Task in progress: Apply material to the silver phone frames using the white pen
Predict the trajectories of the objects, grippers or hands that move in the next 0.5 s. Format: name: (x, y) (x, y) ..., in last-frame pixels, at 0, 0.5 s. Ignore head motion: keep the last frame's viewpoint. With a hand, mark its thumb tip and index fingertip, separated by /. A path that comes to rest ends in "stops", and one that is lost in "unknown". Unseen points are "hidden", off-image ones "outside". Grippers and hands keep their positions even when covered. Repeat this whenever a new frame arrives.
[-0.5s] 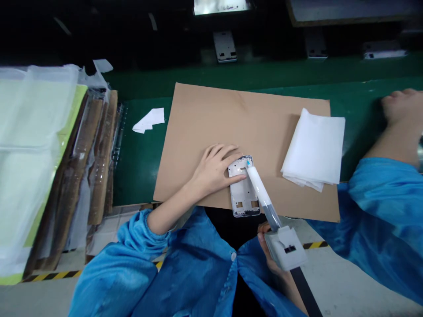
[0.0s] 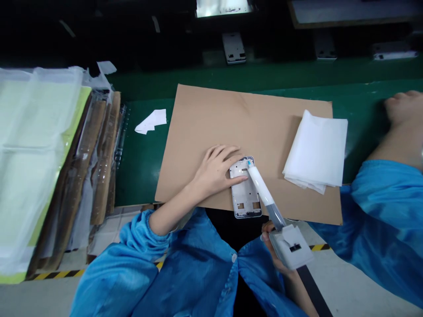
right hand: (392, 108)/(384, 114) (384, 99)/(365, 108)

